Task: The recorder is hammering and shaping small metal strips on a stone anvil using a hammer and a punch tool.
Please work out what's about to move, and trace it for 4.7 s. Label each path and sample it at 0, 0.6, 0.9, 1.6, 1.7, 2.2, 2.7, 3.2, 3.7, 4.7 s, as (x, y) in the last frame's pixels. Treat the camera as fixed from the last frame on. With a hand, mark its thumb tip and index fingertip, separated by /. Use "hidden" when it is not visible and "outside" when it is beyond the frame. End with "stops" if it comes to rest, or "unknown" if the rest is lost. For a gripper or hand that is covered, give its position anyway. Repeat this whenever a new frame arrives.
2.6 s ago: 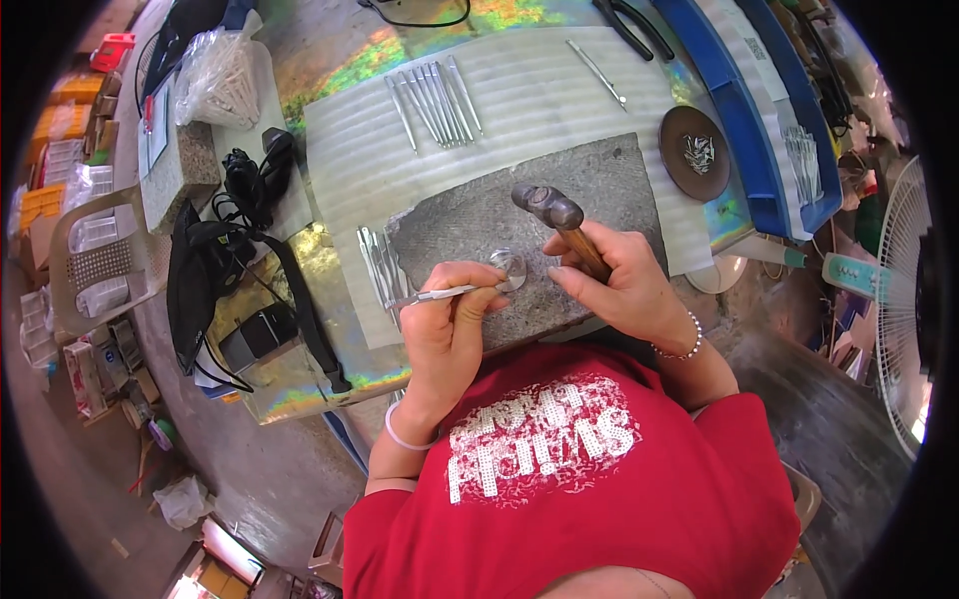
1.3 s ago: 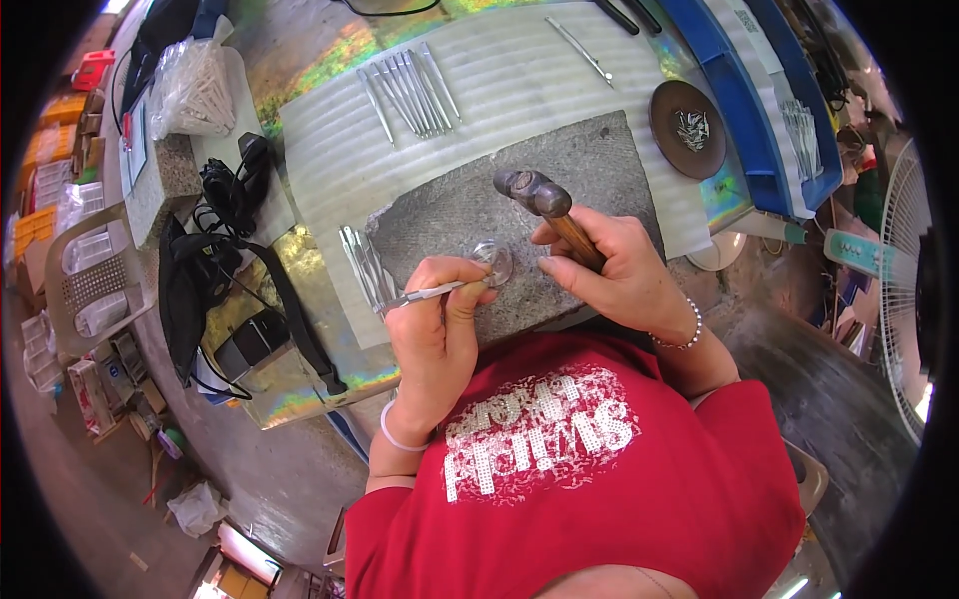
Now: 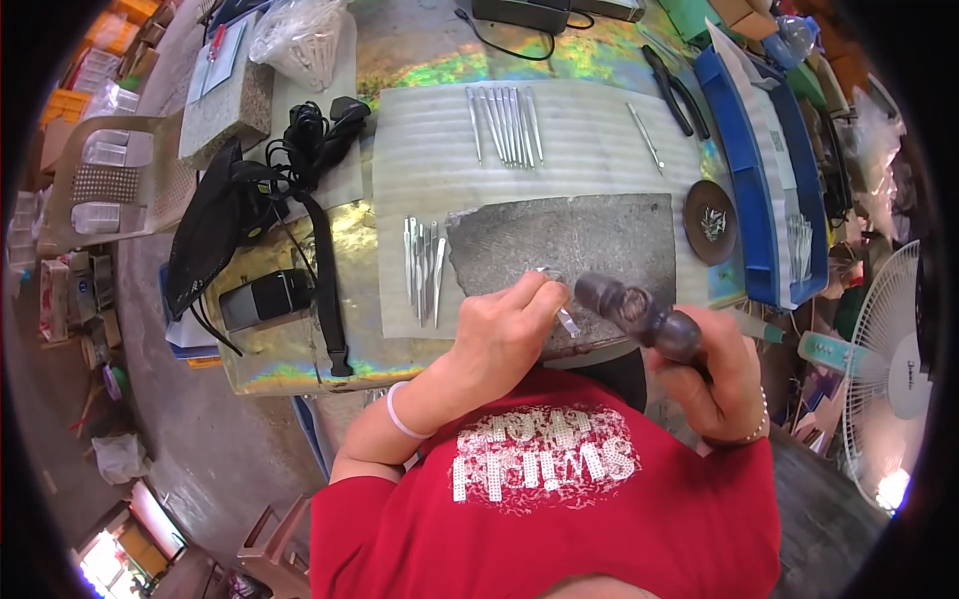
ball-peen hammer with wooden handle: (653, 326) (631, 360) (627, 360) (658, 256) (645, 240) (627, 253) stops
flat silver metal strip: (563, 316) (559, 306) (561, 304) (472, 258) (473, 255) (494, 251) (492, 283) (556, 297) (568, 316) (566, 323)
slim silver metal handle with narrow tip: (646, 136) (646, 136) (646, 136) (646, 136) (646, 136) (646, 136) (646, 105) (612, 330) (594, 316) (582, 309)
left hand: (543, 311)/(558, 300) (545, 303)/(558, 299) (543, 310)/(556, 303) (517, 275)/(528, 284) (505, 266)/(523, 276) (522, 271)/(516, 241) (506, 285)/(516, 260) (549, 317)/(559, 283) (553, 340)/(554, 324) (564, 337)/(562, 331)
right hand: (654, 372)/(660, 320) (658, 387)/(651, 345) (673, 398)/(664, 355) (666, 292)/(669, 238) (652, 275)/(653, 227) (665, 156)/(669, 131) (655, 117)/(656, 107) (607, 328)/(609, 305) (575, 332)/(587, 313) (571, 318)/(585, 316)

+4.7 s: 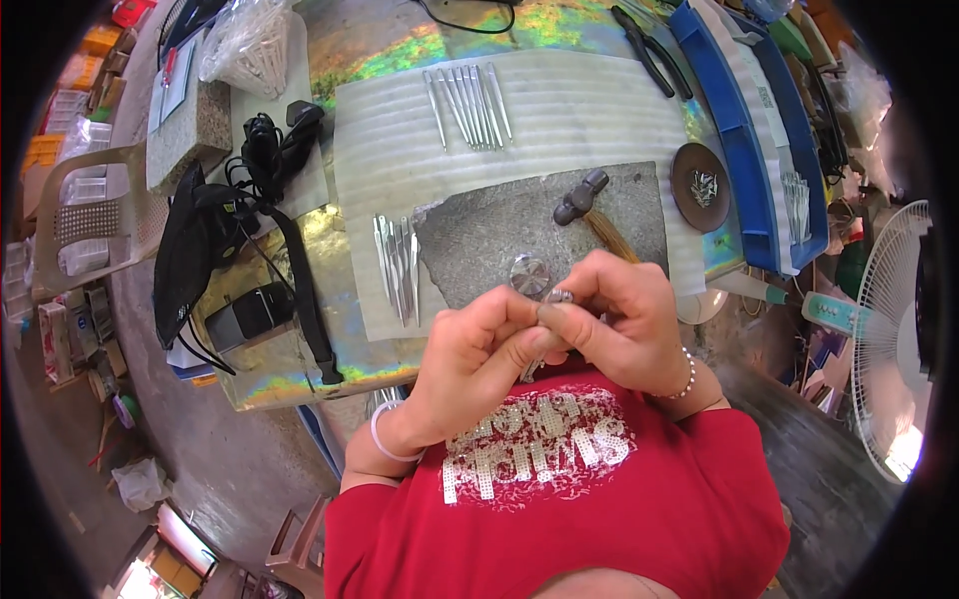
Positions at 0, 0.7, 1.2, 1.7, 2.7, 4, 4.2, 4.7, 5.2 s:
ball-peen hammer with wooden handle: (605, 232) (605, 232) (605, 232) (605, 232) (615, 241) (629, 238) (628, 236) (634, 245) (569, 372)
flat silver metal strip: (545, 317) (535, 338) (535, 317) (471, 313) (469, 272) (465, 269) (465, 273) (524, 327) (545, 315)
slim silver metal handle with narrow tip: (559, 304) (545, 336) (550, 312) (615, 105) (605, 92) stops
left hand: (545, 333)/(542, 326) (553, 315)/(543, 318) (543, 313)/(538, 305) (494, 316)/(484, 308) (507, 279)/(510, 273) (503, 275)/(504, 270) (503, 276)/(504, 271) (522, 294)/(532, 283) (554, 334)/(548, 291)
right hand: (549, 314)/(564, 309) (546, 258)/(564, 275) (568, 231)/(574, 250) (590, 57)/(601, 54) (627, 264)/(625, 226) (628, 262)/(633, 229) (626, 261)/(631, 228) (617, 288)/(616, 242) (563, 368)/(565, 341)

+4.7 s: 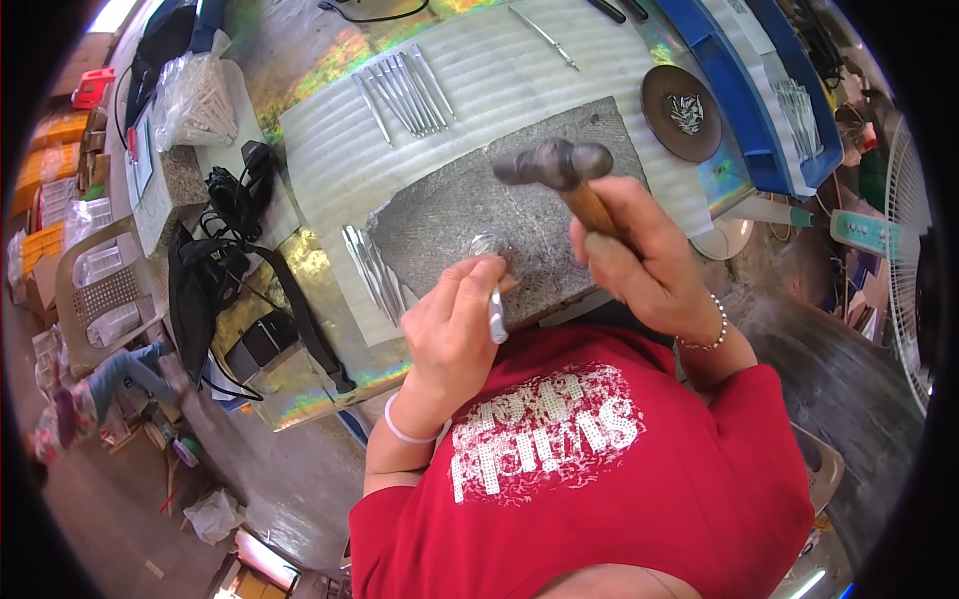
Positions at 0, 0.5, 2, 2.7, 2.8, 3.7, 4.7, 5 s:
ball-peen hammer with wooden handle: (581, 202) (492, 377) (546, 401) (578, 202) (567, 175) stops
flat silver metal strip: (496, 311) (516, 296) (521, 274) (385, 266) (376, 266) (444, 231) (515, 277) (521, 282)
slim silver metal handle with narrow tip: (544, 37) (544, 37) (544, 37) (544, 37) (544, 37) (540, 29) (522, 278) (534, 281)
left hand: (490, 277)/(493, 265) (530, 313)/(511, 270) (502, 281)/(506, 265) (444, 276)/(459, 273) (413, 271)/(436, 269) (462, 245)/(473, 221) (503, 316)/(495, 289) (508, 318)/(500, 297)
right hand: (583, 252)/(572, 200) (517, 360)/(501, 335) (640, 379)/(601, 330) (624, 235)/(596, 170) (608, 209)/(582, 151) (531, 14)/outside (506, 297)/(504, 273) (508, 303)/(504, 280)

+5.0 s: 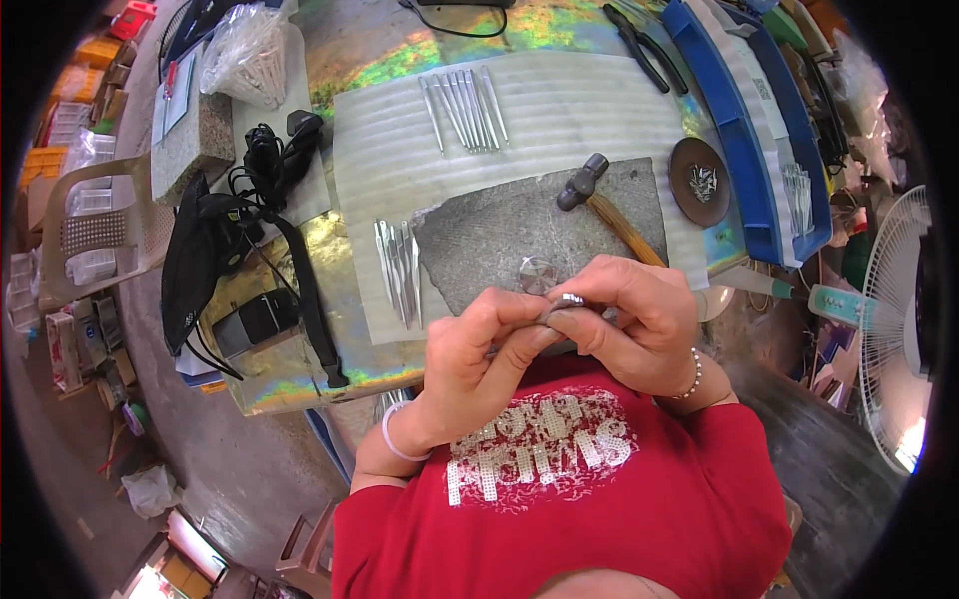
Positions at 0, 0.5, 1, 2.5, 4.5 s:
flat silver metal strip: (568, 299) (578, 312) (554, 328) (472, 264) (534, 351)
slim silver metal handle with narrow tip: (578, 301) (590, 308) (559, 329) (621, 109) (605, 80)
left hand: (544, 331)/(541, 311) (556, 338)/(552, 321) (564, 315)/(550, 310) (460, 249)/(456, 232) (535, 363)/(540, 344)
right hand: (558, 315)/(560, 293) (564, 325)/(572, 306) (565, 259)/(573, 274) (603, 49)/(609, 64) (518, 317)/(514, 316)

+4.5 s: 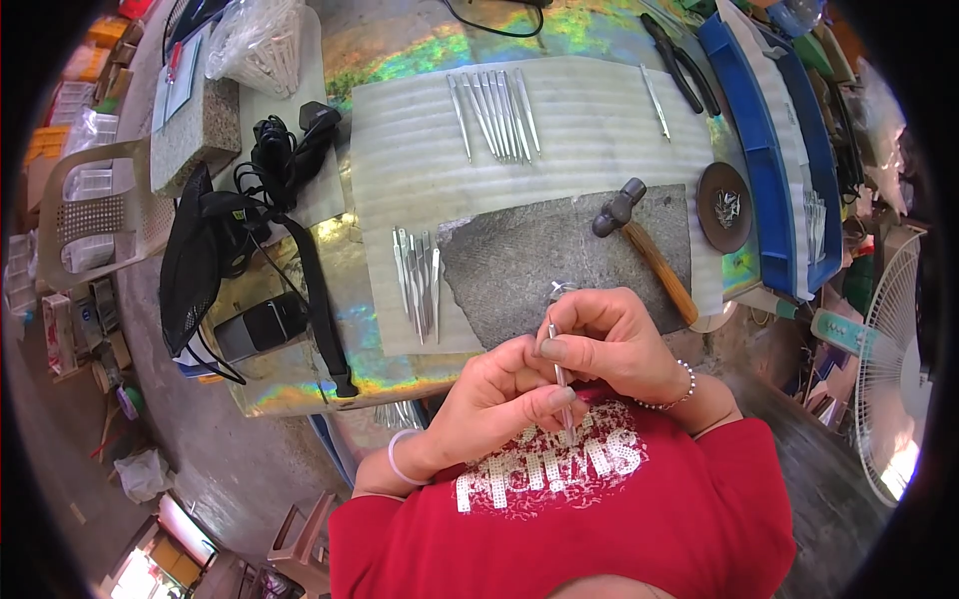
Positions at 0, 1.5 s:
left hand: (561, 393)/(566, 372) (392, 275)/(386, 242)
right hand: (550, 349)/(545, 346) (635, 259)/(625, 227)

